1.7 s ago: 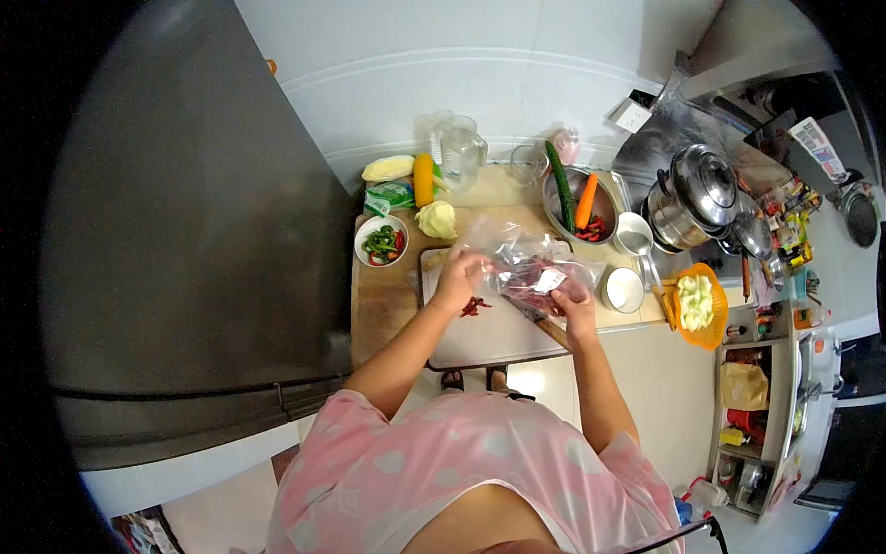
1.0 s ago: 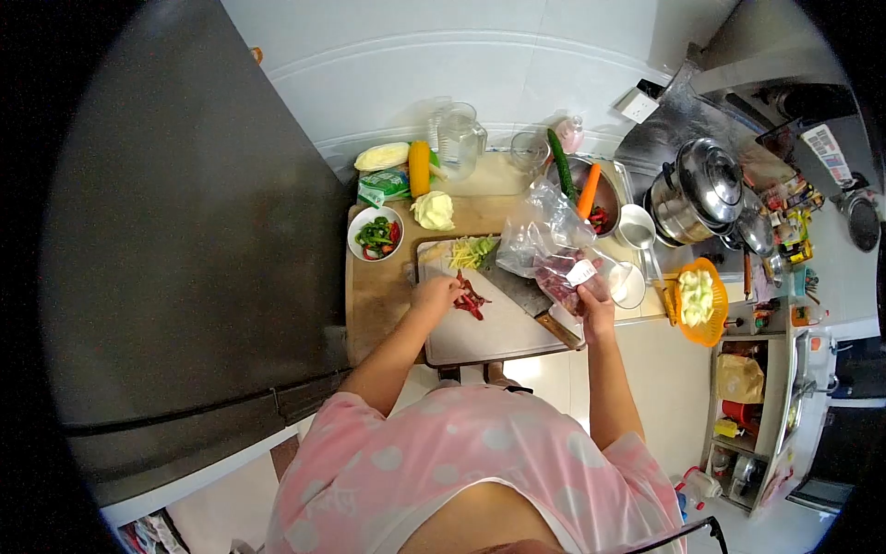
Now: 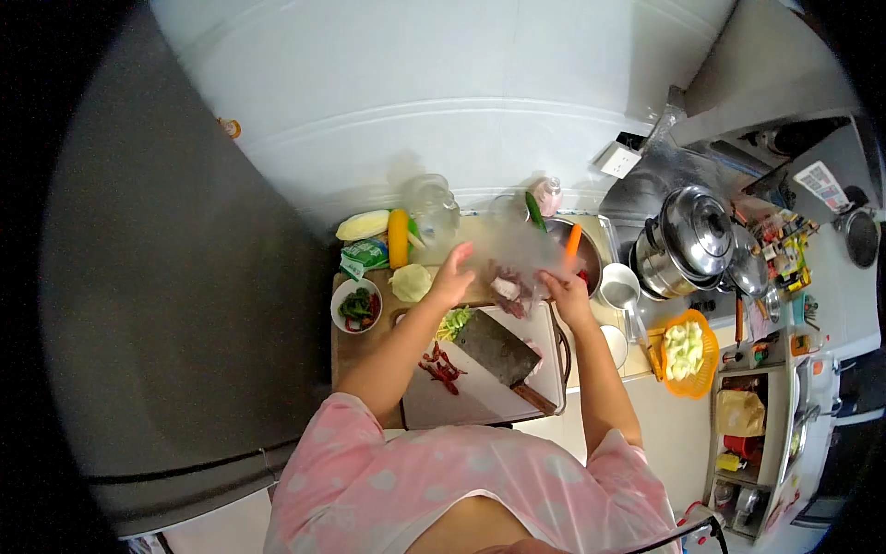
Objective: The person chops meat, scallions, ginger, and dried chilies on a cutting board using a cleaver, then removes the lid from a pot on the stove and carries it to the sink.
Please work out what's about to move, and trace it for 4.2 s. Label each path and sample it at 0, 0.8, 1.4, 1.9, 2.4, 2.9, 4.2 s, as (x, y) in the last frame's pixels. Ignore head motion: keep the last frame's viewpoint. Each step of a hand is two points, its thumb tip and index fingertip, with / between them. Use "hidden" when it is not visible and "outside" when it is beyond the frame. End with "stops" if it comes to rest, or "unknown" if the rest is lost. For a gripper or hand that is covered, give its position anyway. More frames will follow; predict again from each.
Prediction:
clear plastic bag of dried chilies: (514, 271) (486, 216) stops
cleaver with wooden handle: (503, 355) (503, 355) (506, 346) (511, 351) (493, 376) (482, 373) (472, 372)
left hand: (470, 273)/(473, 250) (417, 337)/(415, 324) (440, 396)/(451, 366) (442, 394)/(441, 376) (447, 379)/(440, 356) (437, 385)/(428, 375) (438, 381)/(434, 363)
right hand: (540, 281)/(543, 269) (508, 234)/(527, 216) (529, 400)/(528, 377) (528, 416)/(532, 396) (514, 432)/(517, 414) (508, 420)/(510, 404) (502, 415)/(503, 398)

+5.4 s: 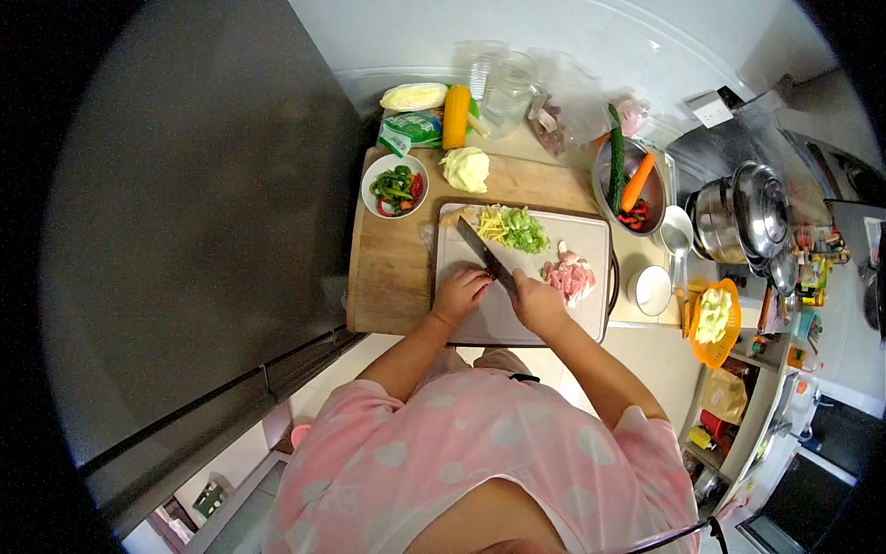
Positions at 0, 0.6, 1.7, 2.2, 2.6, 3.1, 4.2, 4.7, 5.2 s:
cleaver with wooden handle: (487, 255) (471, 248) (476, 259) (473, 256) (472, 256) (481, 260) (484, 259) (469, 264) (478, 258)
right hand: (518, 296)/(520, 283) (505, 291)/(501, 277) (509, 303)/(506, 279) (508, 302)/(504, 277) (503, 302)/(499, 284) (509, 302)/(510, 287) (509, 301)/(510, 287) (500, 309)/(499, 293) (499, 299)/(503, 280)

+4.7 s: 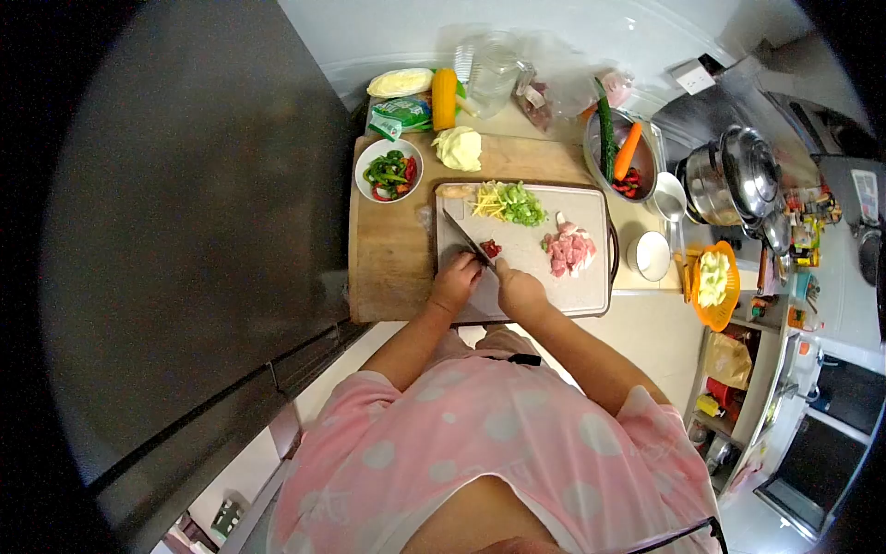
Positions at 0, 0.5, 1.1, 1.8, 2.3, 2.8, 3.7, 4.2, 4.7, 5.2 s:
left hand: (478, 275)/(478, 266) (477, 274)/(478, 264) (474, 275)/(475, 266) (468, 274)/(465, 269) (471, 278)/(471, 271) (469, 279)/(468, 273) (468, 279)/(469, 272) (461, 284)/(462, 277) stops
right hand: (506, 283)/(503, 268) (504, 273)/(506, 254) (507, 292)/(504, 270) (491, 284)/(489, 267) (505, 286)/(502, 267) (495, 289)/(494, 273) (501, 297)/(502, 282) (486, 286)/(486, 267) (502, 295)/(497, 274) (489, 293)/(486, 272)

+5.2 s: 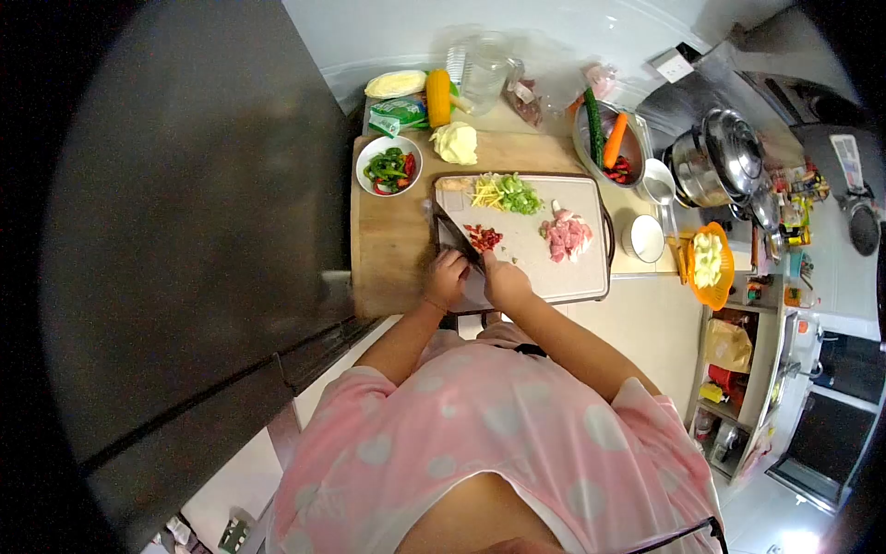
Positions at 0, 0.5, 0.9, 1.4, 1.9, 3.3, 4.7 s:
cleaver with wooden handle: (460, 237) (457, 238) (487, 221) (482, 229) (461, 226) (499, 228) (461, 224)
left hand: (463, 275)/(465, 268) (468, 268)/(467, 262) (479, 254)/(477, 249) (474, 256)/(476, 250) (471, 263)/(472, 253) (471, 256)/(466, 240) (470, 258)/(468, 248)
right hand: (493, 278)/(488, 258) (487, 275)/(484, 256) (513, 258)/(515, 240) (515, 264)/(512, 248) (497, 263)/(492, 247) (518, 269)/(523, 256) (495, 259)/(492, 247)

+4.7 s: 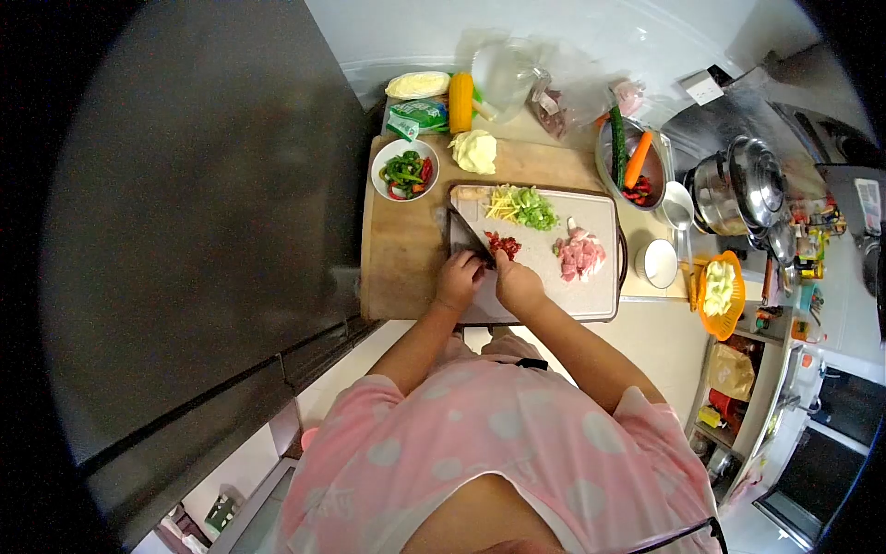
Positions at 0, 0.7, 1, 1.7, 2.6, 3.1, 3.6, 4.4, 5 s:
cleaver with wooden handle: (473, 237) (484, 227) (487, 246) (498, 235) (482, 229) (486, 224) (487, 245) (492, 241) (477, 240)
right hand: (505, 274)/(503, 262) (515, 267)/(515, 253) (516, 284)/(516, 269) (515, 274)/(522, 256) (506, 277)/(506, 261) (513, 268)/(515, 253) (517, 287)/(516, 274) (515, 282)/(520, 268) (507, 289)/(506, 265)

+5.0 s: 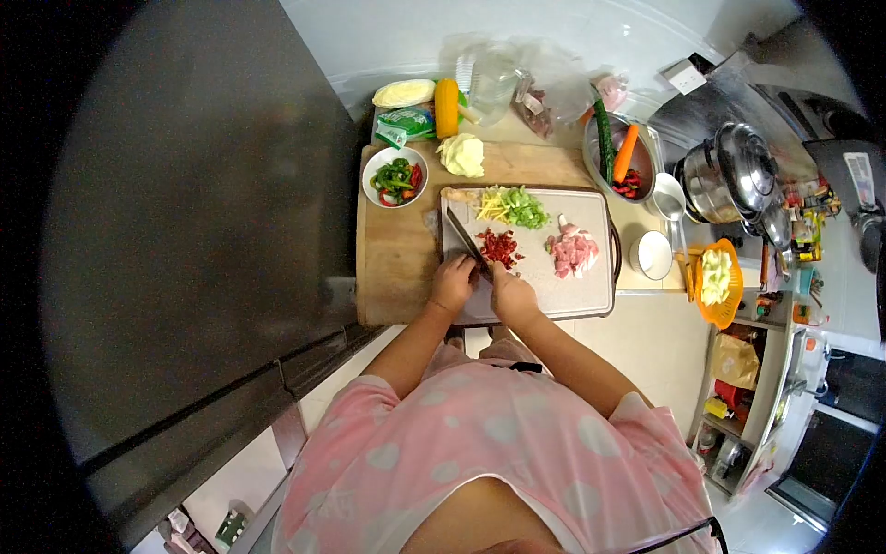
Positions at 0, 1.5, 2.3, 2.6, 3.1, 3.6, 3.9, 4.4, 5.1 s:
cleaver with wooden handle: (469, 242) (492, 296) (492, 310) (478, 294) (416, 261) stops
left hand: (472, 273)/(472, 264) (456, 239)/(455, 227) (453, 262)/(461, 250) (440, 264)/(438, 245) (399, 278)/(389, 261) (474, 252)/(473, 241) (613, 260)/(614, 257) (733, 332)/(736, 327) (776, 276)/(778, 272)
right hand: (500, 288)/(498, 265) (521, 333)/(524, 319) (524, 342)/(529, 332) (502, 329)/(505, 318) (442, 297)/(434, 284) (519, 284)/(519, 266) (663, 317)/(670, 309) (751, 377)/(753, 374) (794, 286)/(801, 270)

